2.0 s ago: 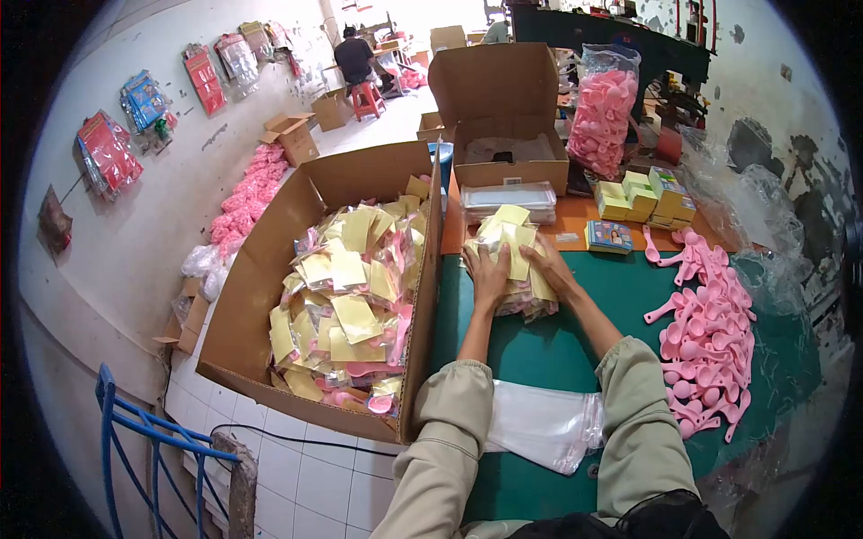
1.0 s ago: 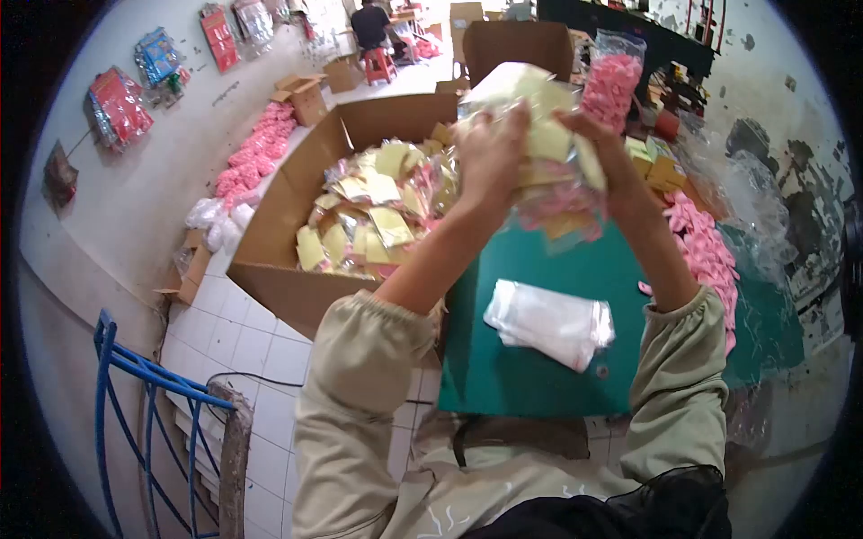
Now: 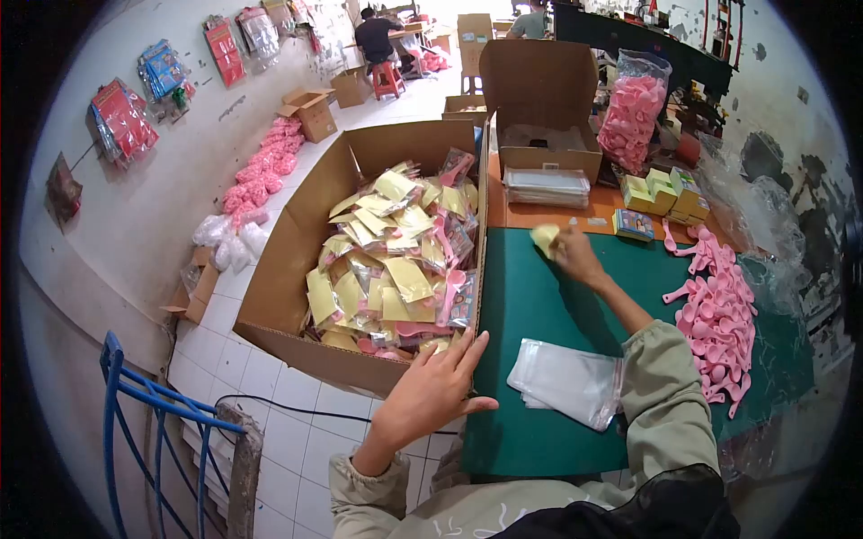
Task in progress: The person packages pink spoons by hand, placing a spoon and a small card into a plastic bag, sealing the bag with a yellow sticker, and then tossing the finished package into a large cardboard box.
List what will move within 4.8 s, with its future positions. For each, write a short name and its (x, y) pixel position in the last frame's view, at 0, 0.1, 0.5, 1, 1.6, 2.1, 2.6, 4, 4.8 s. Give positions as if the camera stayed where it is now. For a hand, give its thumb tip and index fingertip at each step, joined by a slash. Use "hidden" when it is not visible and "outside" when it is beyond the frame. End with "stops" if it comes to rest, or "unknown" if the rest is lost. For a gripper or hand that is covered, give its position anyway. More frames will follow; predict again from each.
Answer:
single packaged spoon with yellow card: (549, 240) (551, 180) hidden hidden hidden hidden hidden hidden hidden
pink plastic spoon: hidden hidden hidden hidden hidden hidden (636, 324) (628, 286) (584, 280)
clear plastic bag: hidden hidden hidden hidden (601, 374) (589, 363) (597, 358) (620, 292) (599, 258)
left hand: (496, 405)/(485, 336) (494, 409)/(486, 346) (527, 455)/(533, 416) (561, 447)/(590, 388) (602, 405)/(619, 345) (597, 354)/(598, 342) (607, 345)/(613, 341) (625, 283)/(625, 273) (587, 241)/(602, 254)
right hand: (554, 253)/(552, 247) (552, 206)/(552, 193) (551, 360)/(532, 313) (680, 385)/(709, 345) (686, 331)/(691, 327) (715, 312)/(713, 304) (652, 299)/(648, 295) (653, 265)/(653, 259) (645, 222)/(654, 230)

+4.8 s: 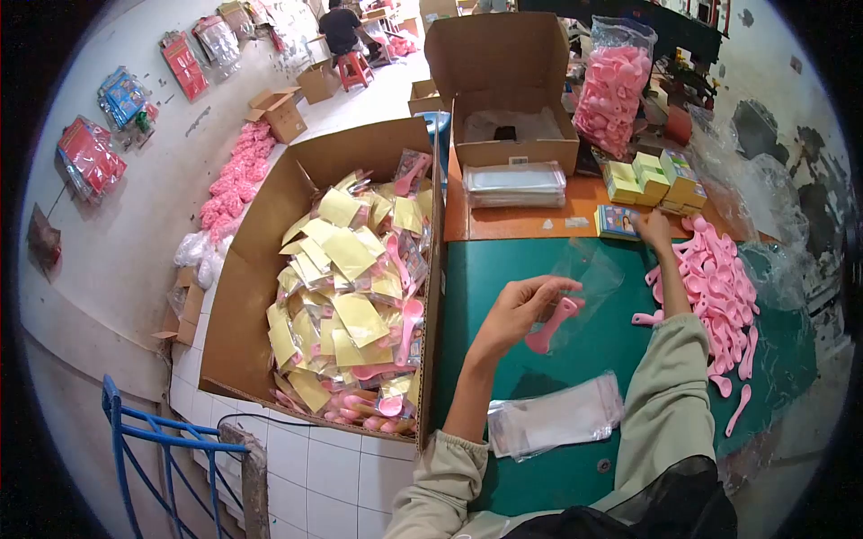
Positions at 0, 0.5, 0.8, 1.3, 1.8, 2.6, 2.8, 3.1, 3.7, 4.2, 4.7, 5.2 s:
pink plastic spoon: (553, 325) (552, 335) (557, 344) (565, 346) (567, 348) (572, 360) (577, 354) (587, 350) (606, 330) (592, 310) (572, 332) (554, 350)
clear plastic bag: (572, 296) (573, 308) (570, 327) (579, 330) (582, 329) (582, 346) (584, 342) (590, 337) (607, 319) (595, 304) (549, 339) (543, 334)
picture card with yellow back: (618, 218) (621, 234) (616, 303) (626, 306) (637, 305) (604, 329) (593, 330) (598, 322) (603, 305) (588, 293) (551, 318) (544, 311)
left hand: (556, 278)/(577, 287) (563, 291)/(576, 304) (573, 301)/(579, 314) (579, 309)/(583, 322) (582, 308)/(590, 322) (599, 323)/(599, 315) (598, 328)/(590, 299) (592, 343)/(589, 288) (585, 334)/(580, 263) (549, 290)/(529, 261) (529, 351)/(520, 327) (523, 363)/(526, 340)
right hand: (633, 217)/(644, 225) (641, 227)/(637, 223) (636, 295)/(636, 283) (649, 299)/(647, 287) (659, 297)/(658, 288) (617, 335)/(630, 323) (613, 344)/(604, 328) (615, 334)/(628, 327) (635, 305)/(644, 304) (608, 294)/(611, 285) (562, 359)/(552, 333) (556, 359)/(551, 342)

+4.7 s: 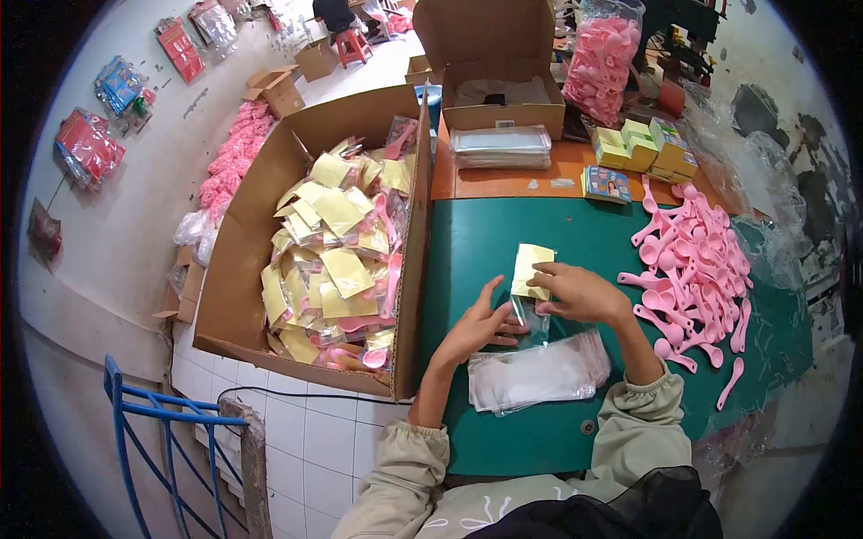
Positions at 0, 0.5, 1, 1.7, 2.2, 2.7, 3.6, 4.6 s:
pink plastic spoon: (551, 282) (535, 302) hidden hidden (542, 283) (538, 296) (549, 288) (550, 290)
clear plastic bag: (530, 291) (524, 286) (523, 267) (522, 264) (525, 264) (527, 285) (538, 279) (530, 270)
picture card with yellow back: (533, 271) (525, 264) (523, 256) (522, 256) (523, 257) (524, 265) stops
left hand: (509, 301)/(502, 279) (504, 314)/(508, 292) (509, 293)/(514, 280) (509, 286)/(496, 269) (524, 300)/(491, 261) (514, 308)/(518, 284) (522, 306)/(524, 298) (525, 305)/(517, 296)
right hand: (543, 311)/(533, 285) (538, 312)/(532, 295) (532, 321)/(534, 310) (530, 318)/(532, 303) (532, 331)/(534, 321) (598, 337)/(603, 323) (557, 303)/(559, 290) (557, 285)/(555, 277)

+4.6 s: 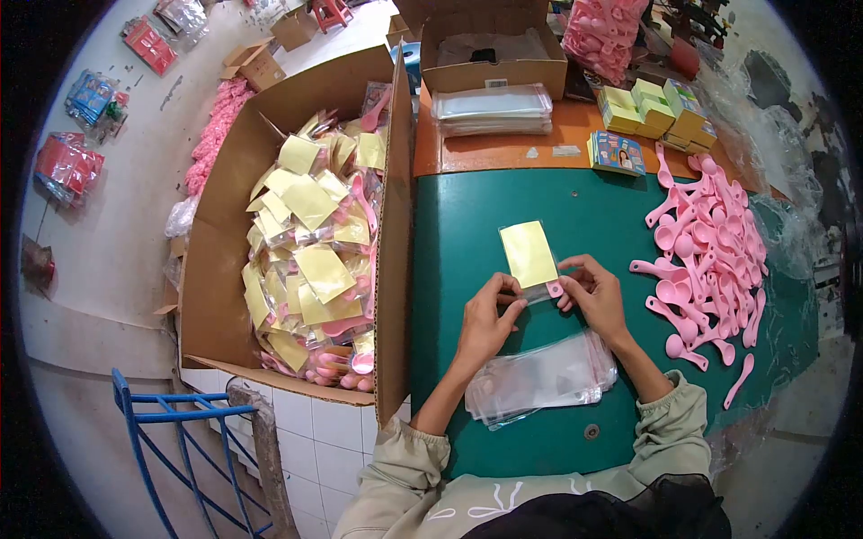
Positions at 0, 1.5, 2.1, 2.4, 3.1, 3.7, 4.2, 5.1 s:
pink plastic spoon: (554, 287) (514, 246) stops
clear plastic bag: (531, 261) (521, 219) stops
picture card with yellow back: (529, 253) (523, 211) stops
pink plastic spoon: hidden (607, 295) (606, 288) (611, 282) (585, 300) (526, 323) (528, 332) (549, 351)
clear plastic bag: hidden (556, 332) (561, 329) (560, 330) (565, 310) (543, 302) (545, 312) (562, 338)
picture card with yellow back: hidden hidden hidden hidden (627, 156) (624, 152) (600, 292) (577, 328)
left hand: (525, 303)/(516, 292) (562, 321)/(560, 311) (564, 315)/(563, 298) (565, 314)/(564, 293) (560, 297)/(570, 313) (525, 272)/(547, 281) (545, 289)/(554, 306) (554, 328)/(551, 282)
right hand: (562, 279)/(560, 269) (633, 275)/(633, 262) (639, 263)/(651, 255) (647, 257)/(659, 251) (624, 276)/(625, 270) (648, 154)/(657, 153) (635, 280)/(631, 261) (580, 330)/(588, 319)

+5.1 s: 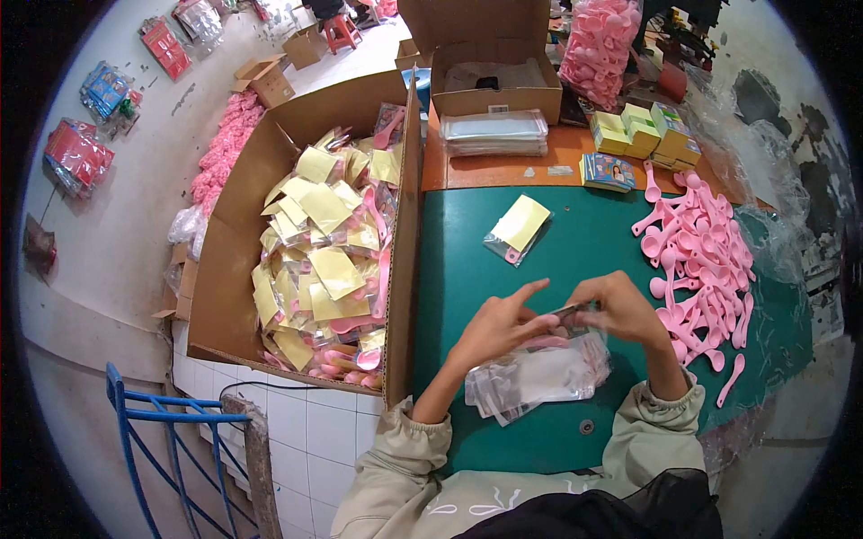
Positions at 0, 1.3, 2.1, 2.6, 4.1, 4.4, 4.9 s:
pink plastic spoon: (545, 342) hidden (552, 318) (560, 301) (557, 299) (556, 287) (523, 241)
clear plastic bag: (556, 330) (543, 276) (542, 293) (548, 287) (540, 272) (541, 258) (499, 227)
picture card with yellow back: (569, 317) (541, 266) (542, 279) (545, 271) (541, 267) (540, 252) (496, 223)
left hand: (548, 321)/(546, 281) (523, 318)/(515, 284) (534, 323)/(543, 306) (535, 304)/(548, 299) (534, 300)/(524, 284) (536, 288)/(528, 256) (569, 341)/(564, 325)
right hand: (572, 321)/(579, 312) (544, 345)/(544, 326) (702, 304)/(704, 293) (567, 322)/(573, 290) (564, 289)/(561, 270) (587, 282)/(585, 267) (686, 271)/(690, 263)

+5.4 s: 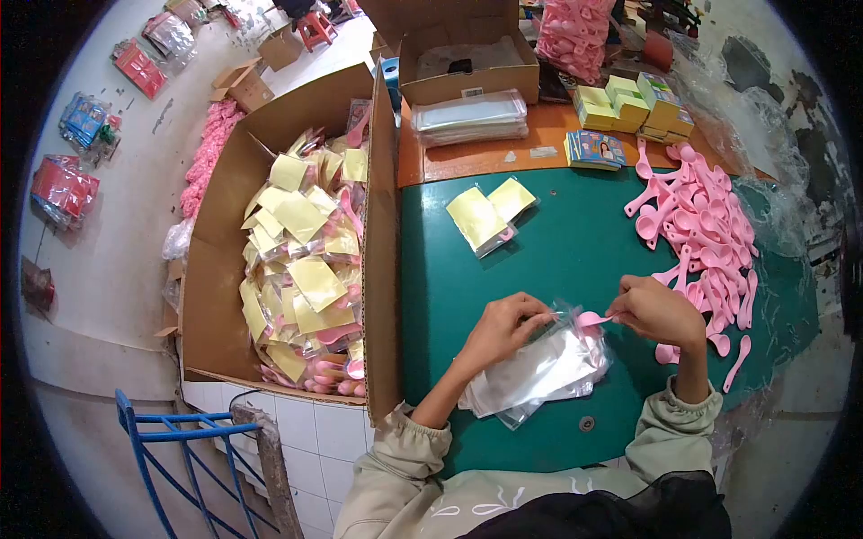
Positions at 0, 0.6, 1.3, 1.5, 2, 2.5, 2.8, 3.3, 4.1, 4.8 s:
pink plastic spoon: (597, 319) (588, 275) (565, 300) (530, 320) (523, 314) (523, 323) (527, 327) (531, 329) (535, 341) (554, 276)
clear plastic bag: (533, 357) (543, 336) (543, 319) (538, 313) (539, 307) (538, 300) (538, 310) (543, 315) (543, 330) (559, 270)
picture card with yellow back: hidden hidden hidden (583, 144) (598, 148) (587, 275) (586, 285) (590, 297) (543, 321) (553, 262)
left hand: (546, 315)/(547, 311) (548, 316)/(549, 306) (540, 307)/(552, 306) (532, 298)/(547, 307) (521, 290)/(540, 295) (528, 291)/(544, 296) (535, 297)/(551, 303) (535, 303)/(547, 304) (547, 325)/(540, 269) (514, 287)/(504, 254)
right hand: (621, 324)/(610, 313) (607, 257)/(620, 231) (584, 280)/(598, 263) (595, 319)/(563, 287) (620, 144)/(630, 146) (615, 264)/(607, 256) (620, 280)/(613, 262) (619, 289)/(611, 275) (563, 332)/(553, 305) (590, 265)/(597, 259)

